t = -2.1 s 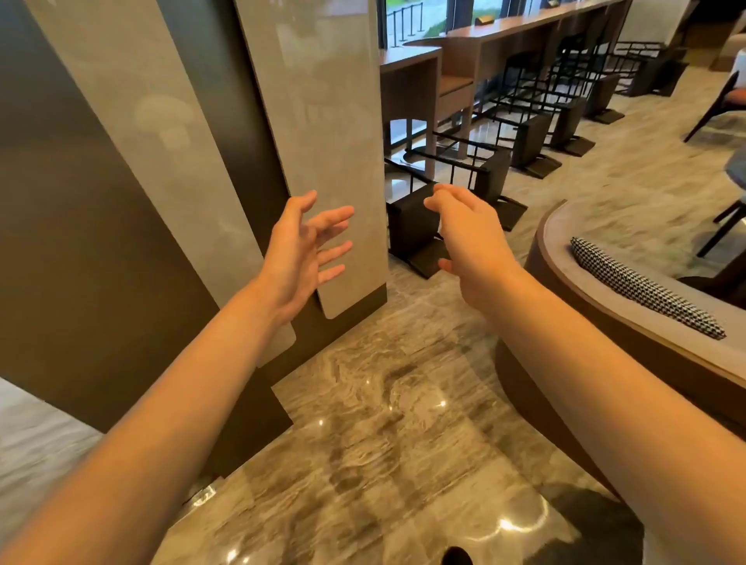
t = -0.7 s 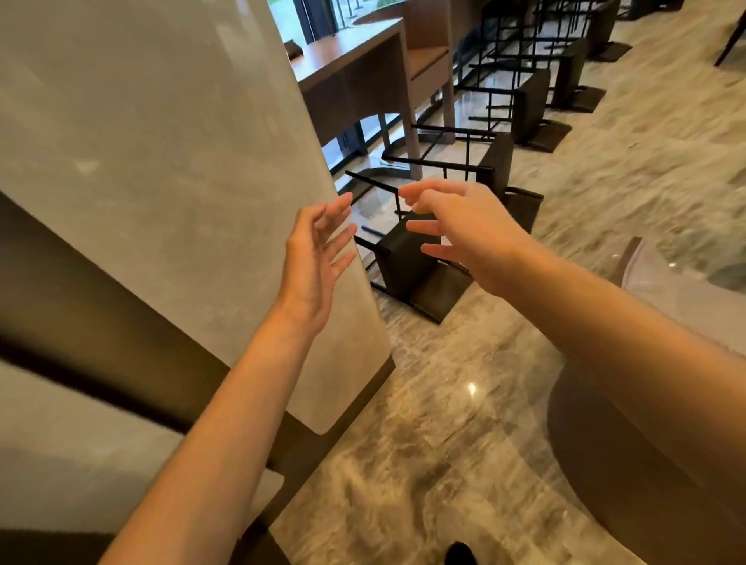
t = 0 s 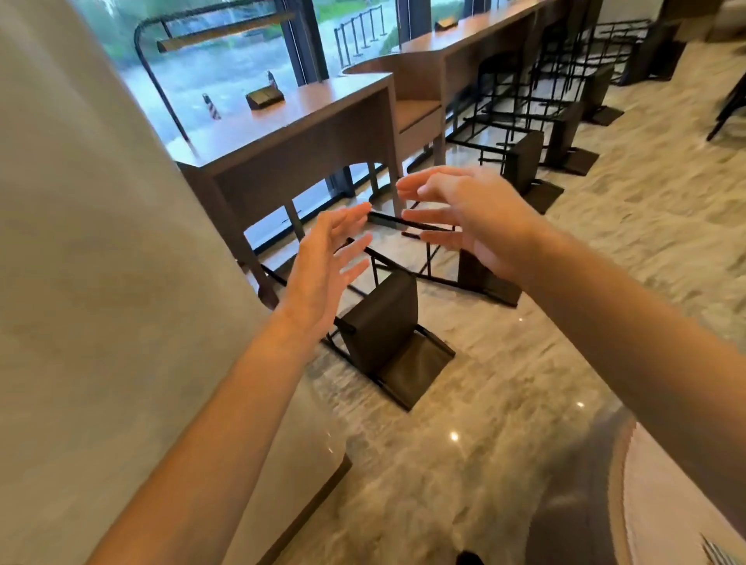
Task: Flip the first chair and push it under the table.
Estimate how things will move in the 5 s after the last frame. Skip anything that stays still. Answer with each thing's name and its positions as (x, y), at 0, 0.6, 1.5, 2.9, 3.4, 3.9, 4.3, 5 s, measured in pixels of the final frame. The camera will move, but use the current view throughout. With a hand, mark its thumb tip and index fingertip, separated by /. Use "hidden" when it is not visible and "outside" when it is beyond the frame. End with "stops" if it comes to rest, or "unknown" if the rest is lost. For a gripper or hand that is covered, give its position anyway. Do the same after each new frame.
brown leather bar stool with black legs: (377, 320) (377, 320) (377, 320) (377, 320) (377, 320) (377, 320) (377, 320) (379, 337)
left hand: (345, 201)/(375, 200) (376, 144)/(391, 145) (343, 122)/(348, 125) (372, 224)/(375, 222) (395, 295)/(396, 296) (405, 337)/(407, 335) (400, 358)/(400, 357) (392, 385)/(387, 394)
right hand: (425, 186)/(398, 183) (430, 146)/(417, 140) (364, 124)/(356, 124) (402, 222)/(394, 222) (419, 283)/(415, 285) (429, 317)/(425, 319) (422, 329)/(418, 328) (426, 339)/(431, 333)

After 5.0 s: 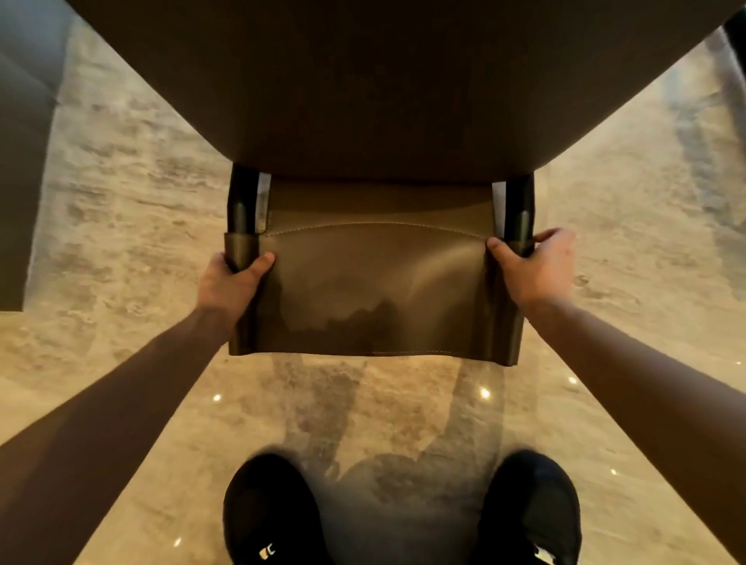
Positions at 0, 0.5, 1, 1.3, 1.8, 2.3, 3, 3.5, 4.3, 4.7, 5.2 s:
brown leather bar stool with black legs: (385, 93) (387, 72) (388, 60) outside hidden hidden hidden hidden hidden hidden hidden
left hand: (267, 252)/(246, 258) (268, 259)/(252, 263) (257, 254)/(227, 262) (196, 223)/(156, 239) unknown
right hand: (493, 243)/(530, 241) (494, 268)/(499, 274) (515, 258)/(519, 270) (614, 223)/(607, 261) unknown

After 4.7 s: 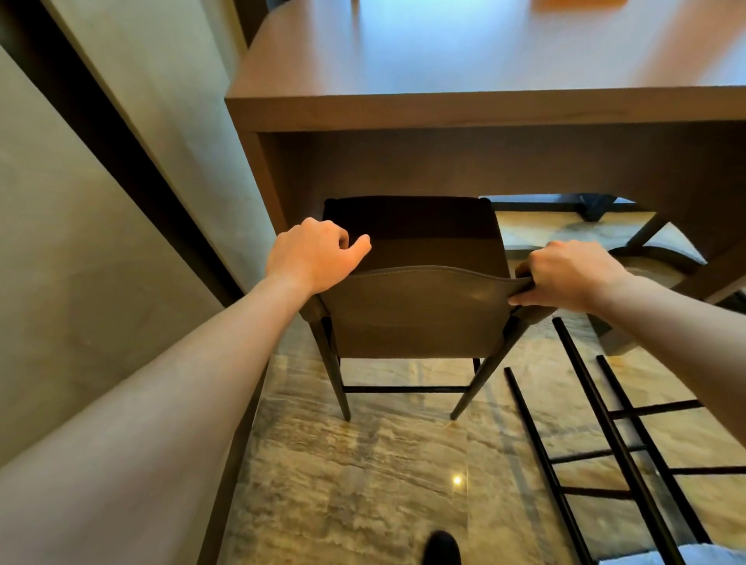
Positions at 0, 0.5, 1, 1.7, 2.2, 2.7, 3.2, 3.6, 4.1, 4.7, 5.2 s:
brown leather bar stool with black legs: (417, 266) (416, 268) (417, 268) (411, 261) (414, 265) (414, 270) (418, 256) (421, 246) (430, 238) (426, 245) (424, 251)
left hand: (366, 233)/(341, 264) (367, 233)/(341, 263) (368, 236)/(341, 266) (331, 295)/(309, 305) (331, 297)/(317, 317) (336, 301)/(328, 322) unknown
right hand: (507, 296)/(527, 291) (504, 295)/(523, 288) (508, 294)/(532, 288) (493, 270)/(503, 273) (523, 298)/(543, 309) (511, 306)/(524, 328) unknown

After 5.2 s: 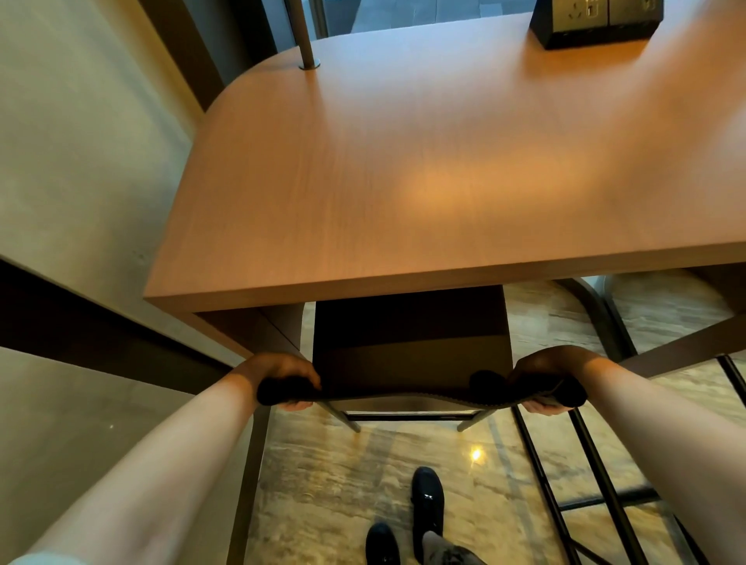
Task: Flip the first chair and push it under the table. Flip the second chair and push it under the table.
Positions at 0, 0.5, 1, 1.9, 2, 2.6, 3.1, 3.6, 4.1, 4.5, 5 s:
left hand: (316, 396)/(312, 401) (312, 365)/(304, 369) (377, 316)/(391, 313) outside/(643, 479) outside unknown
right hand: (510, 401)/(519, 411) (514, 399)/(520, 397) (432, 355)/(437, 344) outside/(733, 545) outside unknown

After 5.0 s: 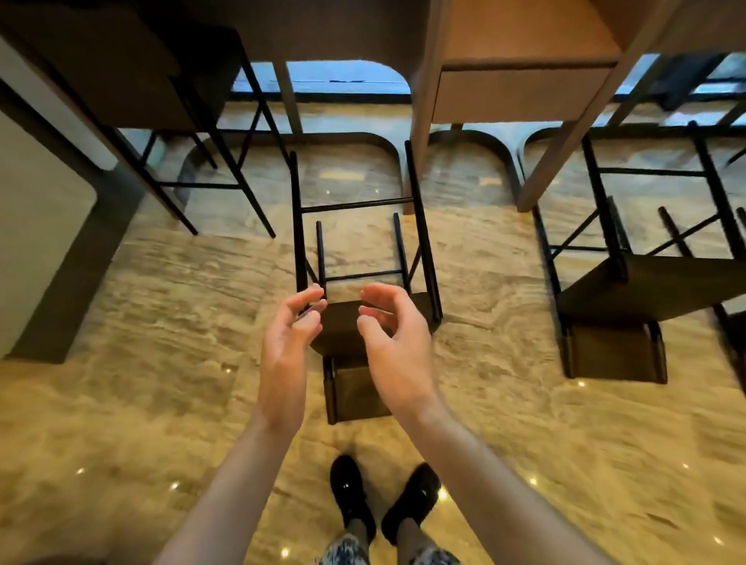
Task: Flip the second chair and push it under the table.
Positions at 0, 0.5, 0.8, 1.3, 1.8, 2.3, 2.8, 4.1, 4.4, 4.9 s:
brown leather bar stool with black legs: (356, 324) (356, 324) (356, 324) (356, 324) (356, 324) (368, 340) (363, 337) (358, 145) (341, 100) (324, 66)
left hand: (314, 314)/(327, 290) (314, 326)/(321, 310) (330, 357)/(333, 348) (350, 397)/(349, 396) (336, 394)/(327, 393) (334, 391)/(330, 396) (330, 393)/(325, 398) (282, 242)/(286, 241) (263, 144)/(268, 153) (255, 58)/(256, 68)
right hand: (358, 316)/(356, 288) (377, 330)/(375, 311) (388, 361)/(388, 348) (406, 401)/(405, 392) (414, 392)/(424, 385) (413, 390)/(420, 393) (417, 392)/(423, 396) (457, 215)/(458, 224) (442, 141)/(442, 152) (419, 62)/(418, 70)

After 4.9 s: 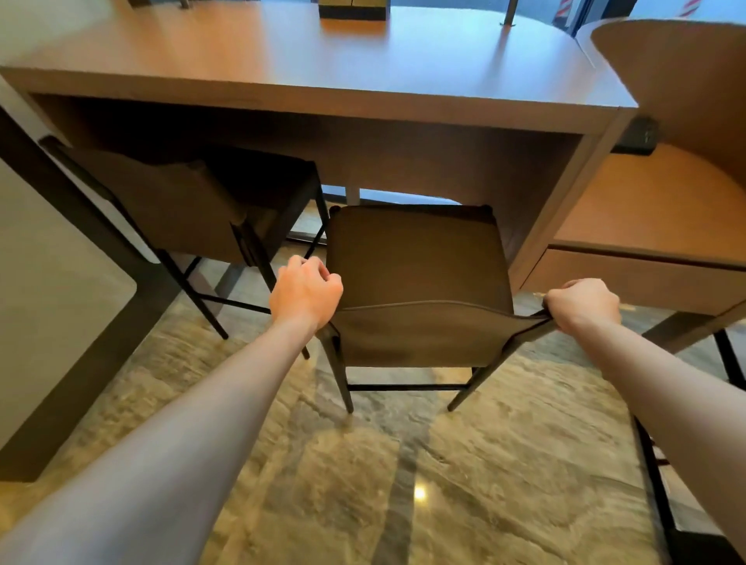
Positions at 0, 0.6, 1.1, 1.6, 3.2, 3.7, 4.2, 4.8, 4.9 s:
brown leather bar stool with black legs: (417, 285) (415, 269) (415, 267) (415, 268) (415, 271) (412, 255) (403, 248) stops
left hand: (328, 268)/(326, 275) (334, 223)/(329, 232) (333, 223)/(332, 239) (331, 230)/(325, 246) (345, 289)/(339, 301) unknown
right hand: (555, 298)/(549, 303) (537, 249)/(536, 259) (533, 247)/(535, 256) (531, 246)/(532, 258) (504, 284)/(513, 296) (497, 249)/(498, 248) (470, 239)/(470, 243) (461, 232)/(460, 240) (458, 230)/(456, 239)

